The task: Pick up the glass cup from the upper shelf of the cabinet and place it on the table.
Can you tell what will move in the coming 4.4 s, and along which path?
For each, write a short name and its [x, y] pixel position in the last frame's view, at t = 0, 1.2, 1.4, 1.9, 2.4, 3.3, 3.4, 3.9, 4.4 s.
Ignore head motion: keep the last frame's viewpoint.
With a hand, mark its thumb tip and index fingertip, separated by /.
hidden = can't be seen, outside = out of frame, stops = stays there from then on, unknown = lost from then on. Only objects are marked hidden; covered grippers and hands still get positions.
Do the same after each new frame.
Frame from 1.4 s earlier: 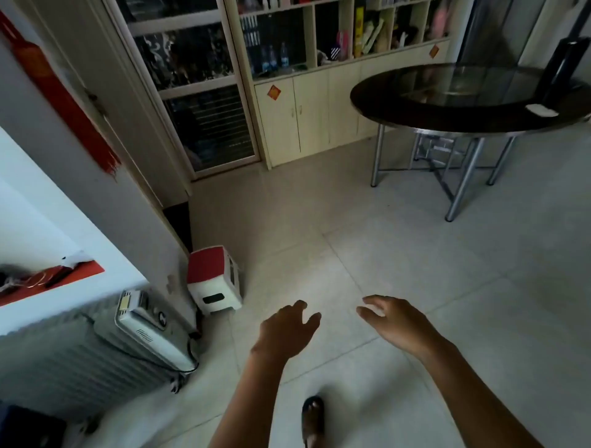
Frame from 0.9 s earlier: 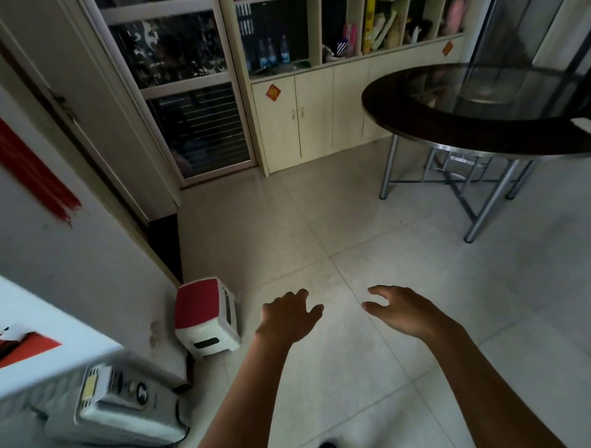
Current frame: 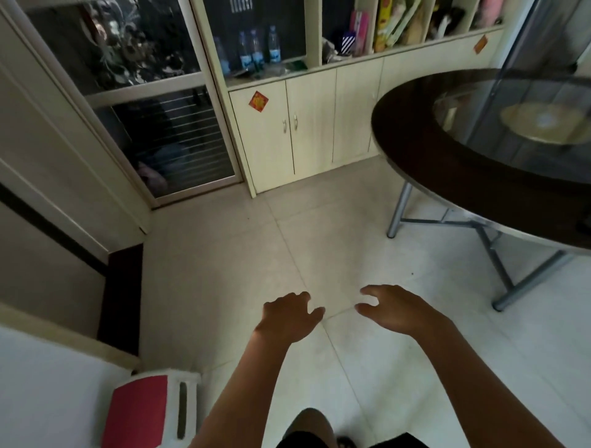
left hand: [323, 305]/[307, 296] [319, 111]/[311, 115] [324, 94]/[316, 98] [326, 68]/[319, 72] [327, 33]/[322, 36] outside outside outside outside
right hand: [354, 302]/[359, 286] [333, 106]/[336, 106] [337, 90]/[340, 91] [336, 63]/[339, 64] [334, 31]/[338, 33] outside outside outside outside

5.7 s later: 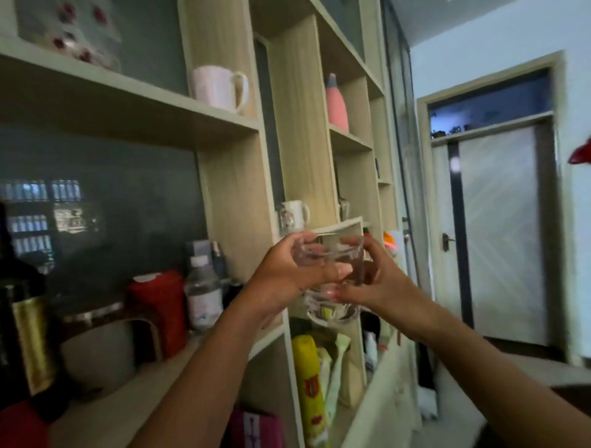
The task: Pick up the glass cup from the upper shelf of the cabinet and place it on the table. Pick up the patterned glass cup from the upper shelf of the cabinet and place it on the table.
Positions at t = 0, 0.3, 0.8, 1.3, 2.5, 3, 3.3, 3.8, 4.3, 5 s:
small clear glass tumbler: [330, 277] [423, 405] outside outside outside stops
flower-patterned glass mug: [72, 32] [72, 32] [72, 32] [72, 32] [72, 32] [72, 32] [72, 32] [63, 13] [72, 12] [237, 84]
left hand: [353, 279]/[328, 242] [444, 424]/[411, 368] outside outside outside [223, 231]/[206, 221] [110, 125]/[105, 70] [99, 136]/[94, 56] [108, 128]/[95, 54] [232, 208]/[217, 211]
right hand: [333, 308]/[338, 253] outside/[437, 383] outside outside outside [250, 259]/[248, 236] [160, 105]/[163, 101] outside/[80, 6] outside [281, 57]/[281, 57]

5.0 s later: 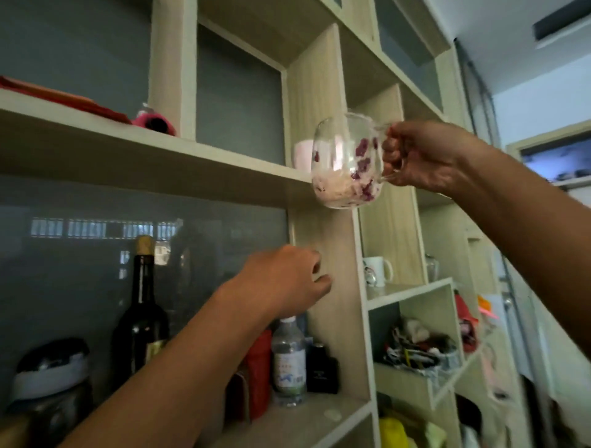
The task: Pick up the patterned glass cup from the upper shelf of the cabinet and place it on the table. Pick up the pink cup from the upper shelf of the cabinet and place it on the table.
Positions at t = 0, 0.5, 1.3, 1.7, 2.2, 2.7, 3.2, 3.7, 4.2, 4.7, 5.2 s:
flower-patterned glass mug: [347, 162] [549, 384] hidden hidden hidden hidden hidden hidden hidden hidden hidden
left hand: [341, 276]/[322, 276] outside unknown
right hand: [392, 137]/[396, 140] outside unknown

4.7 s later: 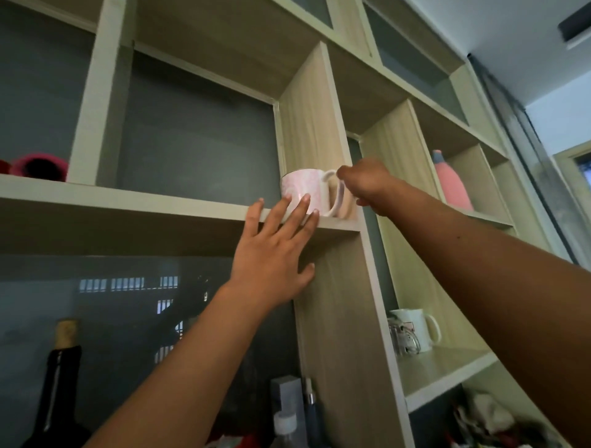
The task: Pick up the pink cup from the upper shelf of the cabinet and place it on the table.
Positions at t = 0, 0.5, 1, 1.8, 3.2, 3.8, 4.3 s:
pink ceramic mug: [306, 191] [305, 192] [314, 183] [542, 446] hidden hidden hidden
left hand: [320, 258]/[320, 201] [322, 257]/[320, 202] [325, 258]/[320, 201] outside unknown
right hand: [339, 171]/[341, 177] [325, 171]/[321, 185] [340, 158]/[334, 162] outside unknown

